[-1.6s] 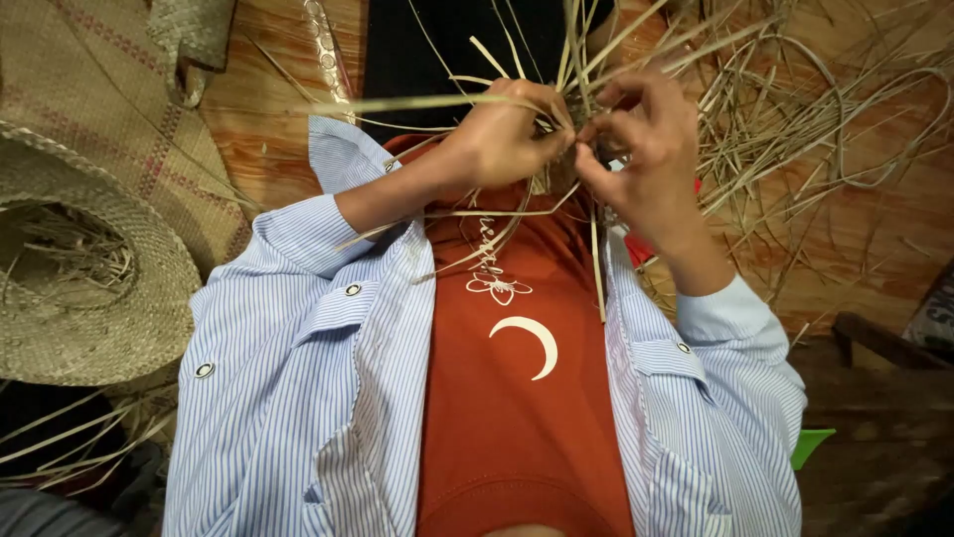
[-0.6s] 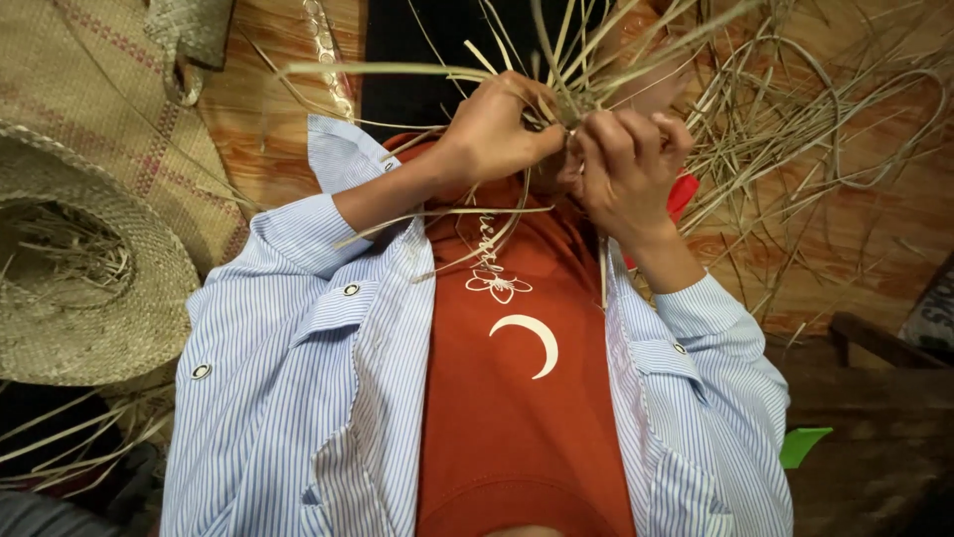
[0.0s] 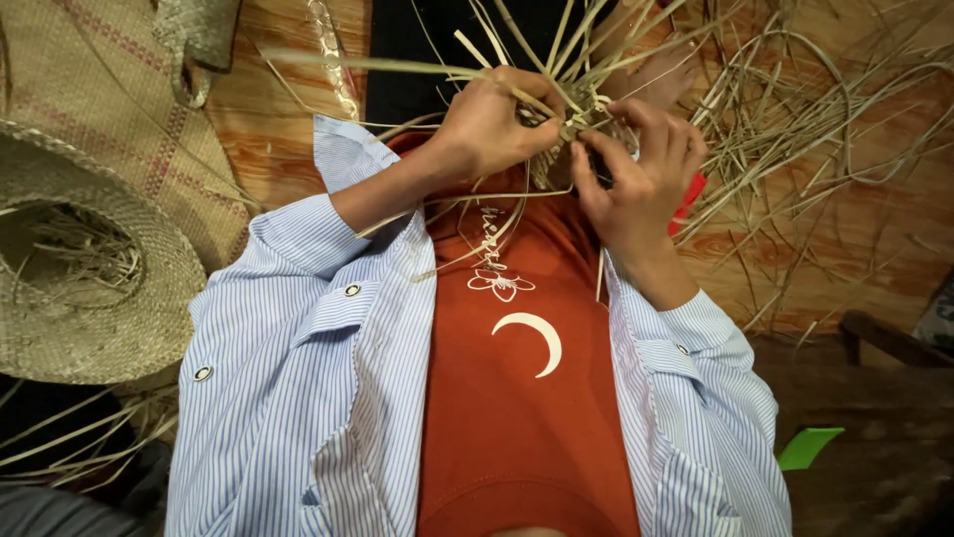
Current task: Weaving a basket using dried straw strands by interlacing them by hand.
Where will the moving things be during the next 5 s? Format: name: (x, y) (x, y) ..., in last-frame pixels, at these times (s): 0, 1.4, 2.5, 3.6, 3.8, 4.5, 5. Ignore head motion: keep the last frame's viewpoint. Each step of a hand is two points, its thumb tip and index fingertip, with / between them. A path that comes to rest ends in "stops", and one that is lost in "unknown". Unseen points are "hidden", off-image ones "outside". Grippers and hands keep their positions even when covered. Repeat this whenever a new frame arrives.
left hand: (547, 129)/(557, 126) (552, 125)/(561, 127) (556, 135)/(562, 136) (559, 141)/(569, 140) (566, 143)/(562, 143) (552, 129)/(560, 137) (563, 143)/(566, 144)
right hand: (576, 137)/(589, 134) (573, 159)/(591, 165) (578, 130)/(587, 137) (558, 134)/(569, 123) (567, 132)/(586, 125) (566, 183)/(583, 176) (602, 151)/(611, 156)

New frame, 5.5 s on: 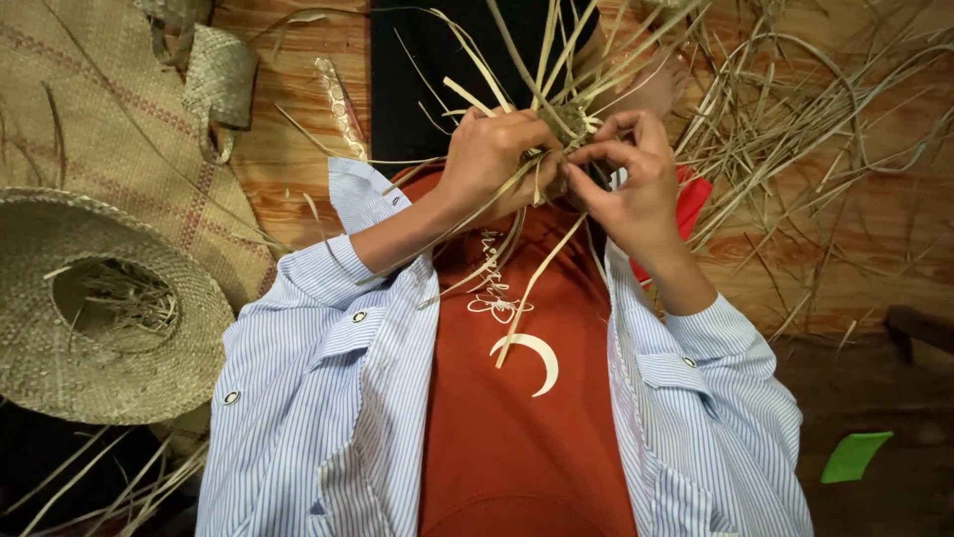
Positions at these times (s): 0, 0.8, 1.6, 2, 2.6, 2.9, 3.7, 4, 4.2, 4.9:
small unfinished straw basket: (569, 137) (569, 149) (556, 143) (561, 156) (554, 159) (555, 161) (551, 165) stops
left hand: (555, 158)/(549, 160) (553, 153)/(560, 143) (550, 132)/(557, 118) (545, 146)/(566, 127) (555, 147)/(558, 132) (559, 146)/(558, 132) (562, 154)/(556, 131) stops
right hand: (566, 168)/(574, 162) (587, 171)/(591, 159) (644, 201)/(650, 190) (589, 130)/(580, 123) (573, 136)/(571, 128) (570, 142)/(572, 137) (567, 158)/(570, 153) (568, 152)/(570, 153) (562, 154)/(575, 153) (566, 152)/(566, 141)

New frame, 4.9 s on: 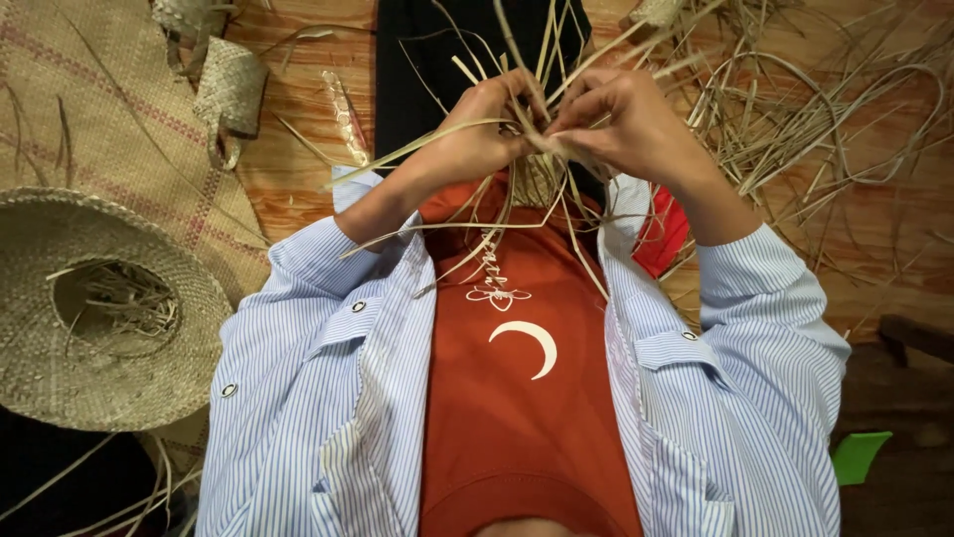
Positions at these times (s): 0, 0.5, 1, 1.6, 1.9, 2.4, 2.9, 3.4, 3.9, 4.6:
small unfinished straw basket: (541, 161) (557, 161) (550, 163) (555, 165) (561, 161) (560, 165) (554, 182) (549, 180) (532, 150) (528, 118)
left hand: (549, 151)/(541, 118) (556, 153)/(554, 132) (544, 153)/(554, 156) (549, 147)/(560, 142) (569, 143)/(573, 136) (559, 138)/(573, 129) (547, 163)/(561, 148) (538, 175)/(556, 166) (525, 135)/(531, 130) (526, 104)/(529, 100)
right hand: (554, 145)/(554, 134) (560, 167)/(577, 170) (568, 184)/(567, 177) (557, 196)/(558, 193) (576, 221)/(569, 214) (572, 222)/(568, 218) (590, 167)/(593, 146) (578, 146)/(577, 136) (575, 110)/(579, 85) (552, 97)/(549, 83)

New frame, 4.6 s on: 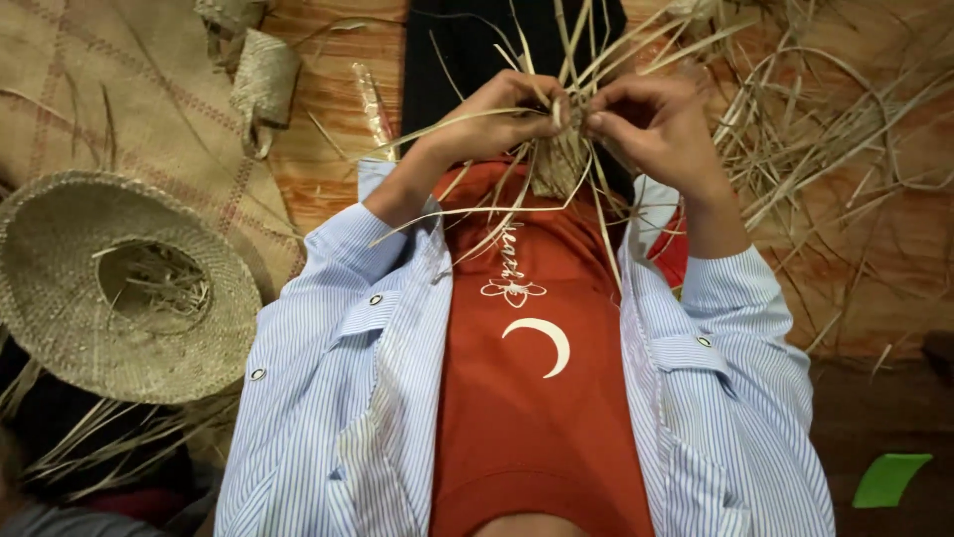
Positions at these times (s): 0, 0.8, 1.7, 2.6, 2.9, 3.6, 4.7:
small unfinished straw basket: (563, 146) (569, 152) (566, 157) (566, 162) stops
left hand: (563, 133)/(566, 129) (571, 138)/(578, 135) (575, 143)/(581, 141) (576, 150)/(580, 145) stops
right hand: (590, 125)/(587, 111) (584, 125)/(586, 117) (585, 137)/(589, 132) (583, 146)/(589, 151) (583, 148)/(588, 151) (583, 141)/(592, 147) (582, 151)/(586, 149)

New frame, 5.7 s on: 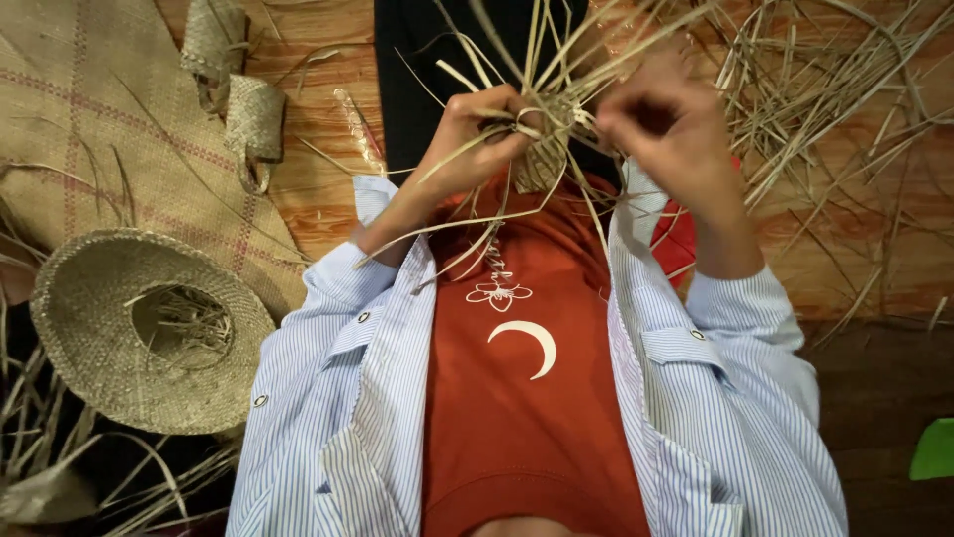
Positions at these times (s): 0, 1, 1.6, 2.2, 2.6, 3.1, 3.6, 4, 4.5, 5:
left hand: (535, 138)/(541, 129) (523, 147)/(540, 118) (514, 141)/(526, 141) (507, 129)/(518, 98) (517, 129)/(515, 97) (534, 140)/(539, 125) (529, 139)/(535, 127) (518, 129)/(524, 112) (521, 135)/(525, 112) (522, 125)/(517, 109)
right hand: (599, 117)/(604, 117) (540, 150)/(548, 145) (547, 156)/(550, 145) (561, 178)/(563, 169) (600, 185)/(594, 178) (550, 147)/(556, 139) (554, 153)/(552, 156) (550, 152)/(550, 153) (551, 146)/(546, 147) (550, 144)/(553, 127)

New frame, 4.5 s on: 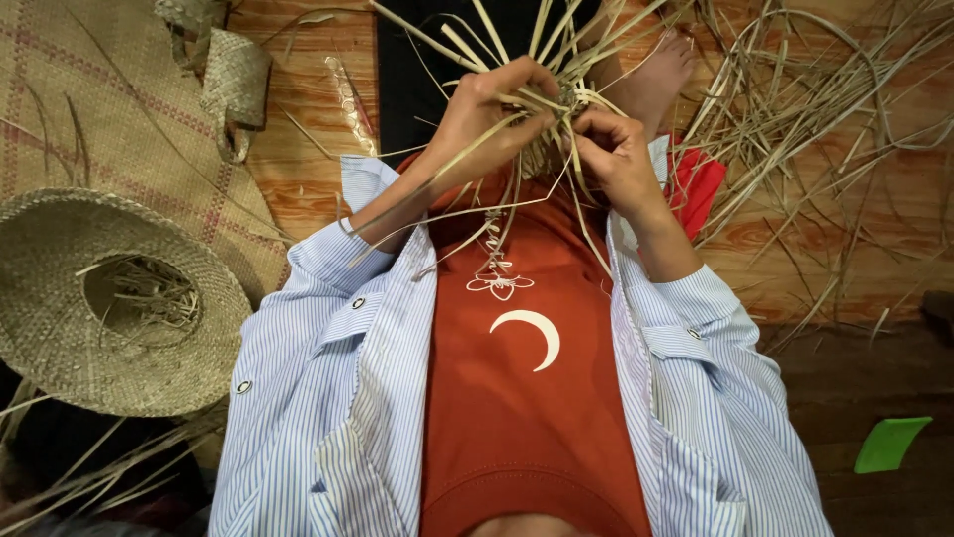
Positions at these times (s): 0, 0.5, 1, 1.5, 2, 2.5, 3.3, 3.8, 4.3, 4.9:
small unfinished straw basket: (558, 122) (554, 121) (558, 115) (547, 115) (542, 111) (546, 126) (546, 131) (548, 131) stops
left hand: (546, 124)/(555, 101) (548, 113)/(546, 96) (550, 112)/(551, 63) (548, 123)/(542, 50) (552, 126)/(540, 54) (560, 114)/(535, 42) (542, 110)/(542, 101) (550, 113)/(544, 86) (547, 110)/(546, 103) (537, 109)/(543, 93)
right hand: (567, 139)/(562, 139) (568, 137)/(574, 120) (647, 177)/(675, 154) (567, 130)/(560, 120) (556, 120)/(556, 114) (553, 95)/(557, 89) (583, 183)/(585, 171) (601, 136)/(609, 91) (559, 106)/(559, 95) (560, 109)/(555, 99)

